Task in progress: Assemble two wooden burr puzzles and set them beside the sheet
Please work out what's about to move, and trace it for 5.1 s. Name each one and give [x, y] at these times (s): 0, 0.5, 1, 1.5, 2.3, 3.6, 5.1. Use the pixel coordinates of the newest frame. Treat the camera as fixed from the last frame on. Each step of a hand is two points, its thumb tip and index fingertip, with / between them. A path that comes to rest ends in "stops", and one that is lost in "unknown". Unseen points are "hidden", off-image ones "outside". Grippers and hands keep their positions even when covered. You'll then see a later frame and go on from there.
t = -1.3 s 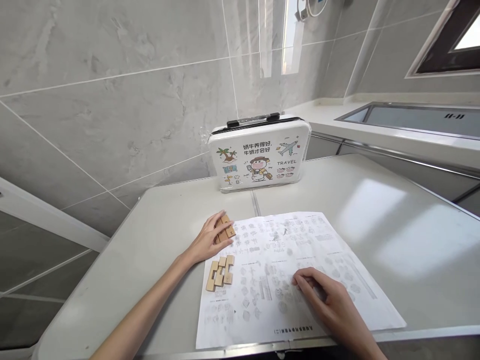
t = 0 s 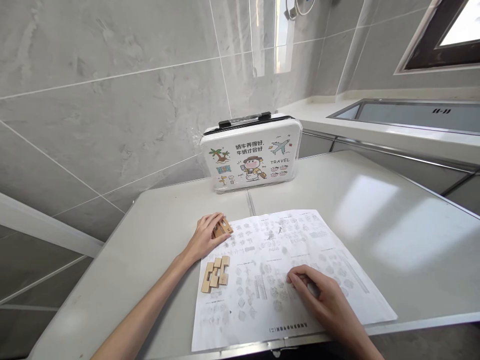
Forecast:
dark wooden notched puzzle piece: [217, 231] [251, 281] [243, 262] [261, 270] [250, 261] [262, 246] [243, 235]
dark wooden notched puzzle piece: [222, 228] [258, 277] [250, 260] [269, 268] [261, 266] stops
dark wooden slotted puzzle piece: [227, 226] [268, 273] [259, 257] [278, 265] [279, 263] [287, 260] [255, 224]
left hand: [229, 234]/[225, 214] [274, 301]/[267, 252] [264, 278]/[262, 239] [287, 292]/[289, 246] [258, 276]/[261, 245] [255, 249]/[253, 267] [240, 238]/[242, 253]
right hand: [292, 276]/[290, 286] [292, 277]/[289, 283] [292, 276]/[290, 284] [290, 275]/[288, 284] [285, 282]/[282, 269] [294, 270]/[294, 260] [263, 234]/[255, 221]

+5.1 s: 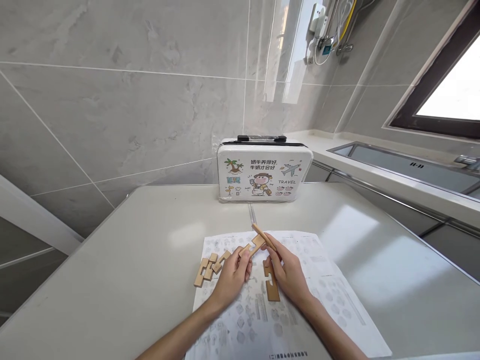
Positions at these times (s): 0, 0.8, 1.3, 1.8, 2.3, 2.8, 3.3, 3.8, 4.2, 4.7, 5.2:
dark wooden notched puzzle piece: [253, 247] [254, 247] [255, 245] [255, 246] [255, 244] [255, 246] [255, 243] [253, 240] [258, 242] [275, 268] [276, 276]
dark wooden notched puzzle piece: [271, 281] [271, 281] [271, 281] [271, 281] [271, 281] [271, 281] [271, 281] [269, 277] [271, 283] [292, 274] [286, 275]
dark wooden slotted puzzle piece: [265, 238] [263, 238] [264, 237] [263, 238] [256, 244] [257, 243] [257, 242] [255, 239] [258, 241] [277, 263] [291, 274]
left hand: [251, 249]/[250, 267] [250, 251]/[250, 267] [250, 250]/[249, 266] [250, 250]/[248, 267] [253, 251]/[251, 268] [255, 254]/[252, 270] [254, 253]/[251, 269] [252, 250]/[250, 266] [252, 252]/[254, 264] [265, 273]/[274, 276] [269, 278]/[276, 282]
right hand: [272, 249]/[263, 235] [272, 251]/[262, 234] [272, 252]/[264, 233] [271, 253]/[263, 233] [268, 259]/[258, 239] [269, 255]/[259, 238] [267, 254]/[265, 233] [267, 283]/[274, 281] [278, 285]/[286, 301] [304, 256]/[298, 259] [277, 246]/[271, 256]

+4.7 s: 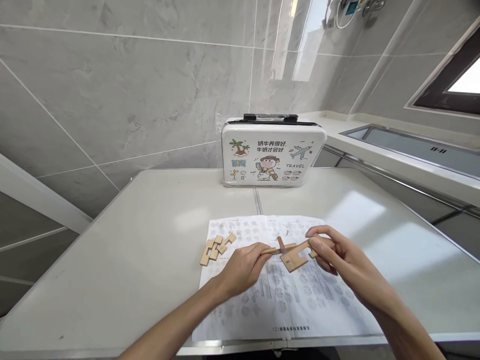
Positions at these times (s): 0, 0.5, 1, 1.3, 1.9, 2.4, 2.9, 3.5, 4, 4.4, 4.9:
dark wooden notched puzzle piece: [279, 250] [279, 257] [280, 259] [283, 258] [287, 261] [294, 235] [328, 218] [325, 217] stops
dark wooden notched puzzle piece: [299, 255] [293, 256] [290, 257] [288, 264] [286, 267] [291, 235] [327, 218] stops
dark wooden slotted puzzle piece: [281, 245] [295, 256] [290, 254] [288, 256] [286, 257] [294, 233] [328, 218] [325, 217] stops
left hand: [269, 254]/[278, 257] [272, 259]/[279, 263] [273, 260]/[280, 264] [272, 259]/[277, 263] [273, 263]/[277, 264] [264, 248]/[263, 231] [269, 254]/[272, 247] [271, 257]/[275, 254] [272, 262]/[276, 257] [263, 257]/[266, 251] [229, 271]/[234, 230]
right hand: [312, 239]/[304, 242] [283, 228]/[275, 239] [278, 231]/[275, 244] [277, 240]/[276, 250] [274, 242]/[275, 255] [304, 223]/[296, 232] [340, 218]/[340, 220] [333, 218]/[337, 219] [336, 235]/[347, 229] [327, 271]/[325, 264] [327, 271]/[323, 265]

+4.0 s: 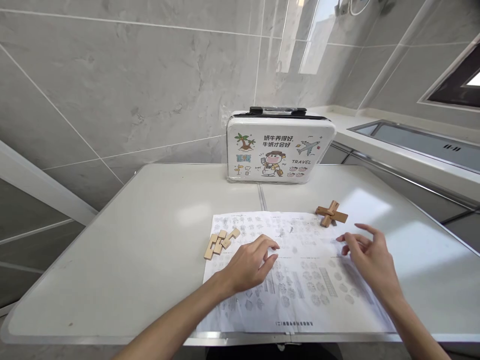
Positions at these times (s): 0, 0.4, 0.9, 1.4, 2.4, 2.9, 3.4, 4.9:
light wooden notched puzzle piece: [211, 246] [211, 246] hidden hidden [263, 244] [252, 244] [254, 241] [269, 259]
light wooden notched puzzle piece: [219, 242] [219, 242] [222, 242] [238, 243] [279, 245] [268, 255] stops
light wooden notched puzzle piece: [231, 238] [231, 238] [233, 236] [234, 239] [275, 246] [272, 248] [273, 249] [270, 258]
left hand: [276, 258]/[280, 253] [267, 252]/[271, 246] [233, 265]/[238, 224] [244, 256]/[248, 231] [285, 265]/[286, 237] [258, 267]/[254, 234] [256, 258]/[255, 229] [270, 281]/[273, 245]
right hand: [342, 232]/[353, 227] [332, 268]/[329, 261] [332, 267]/[327, 261] [333, 266]/[327, 262] [331, 266]/[325, 266] [300, 265]/[294, 263] [272, 260]/[268, 248] [282, 265]/[276, 259]

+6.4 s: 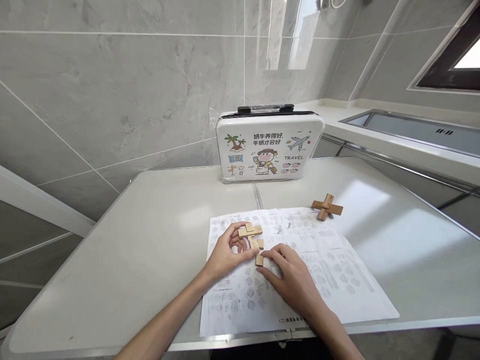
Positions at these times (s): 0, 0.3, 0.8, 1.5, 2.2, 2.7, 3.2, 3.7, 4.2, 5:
light wooden notched puzzle piece: [252, 236] [252, 236] [257, 245] [265, 262] [266, 263] [266, 260] [329, 230] [337, 226] [342, 225] [342, 225]
light wooden notched puzzle piece: [259, 255] [265, 251] [268, 259] [268, 261] [266, 261] [266, 262] [329, 230] [337, 226] [342, 225] [342, 225]
light wooden notched puzzle piece: [251, 231] [251, 231] [256, 239] [266, 255] [262, 258] [264, 258] [329, 229] [337, 226] [343, 225] [343, 225]
left hand: [259, 249]/[250, 226] [260, 251]/[252, 227] [263, 262]/[257, 232] [269, 287]/[270, 245] [271, 289]/[270, 247] [270, 283]/[274, 245] [258, 252]/[259, 243] [257, 249]/[258, 244] [256, 244]/[257, 243] [252, 238]/[253, 240]
right hand: [262, 265]/[262, 259] [268, 264]/[266, 259] [266, 272]/[269, 247] [273, 264]/[265, 268] [275, 260]/[270, 267] [275, 257]/[280, 281] [335, 229]/[342, 250] [341, 226]/[349, 244] [325, 270]/[329, 296] [323, 264]/[325, 287]

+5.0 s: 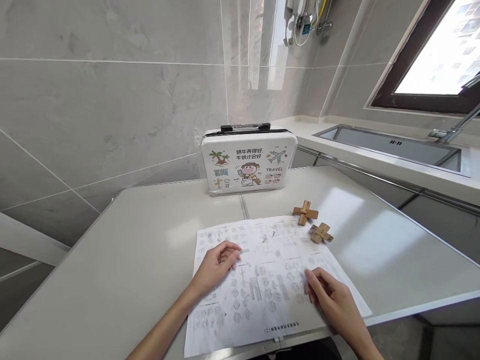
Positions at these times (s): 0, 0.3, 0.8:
left hand: [240, 252]/[242, 254] [231, 243]/[233, 246] [204, 216]/[205, 218]

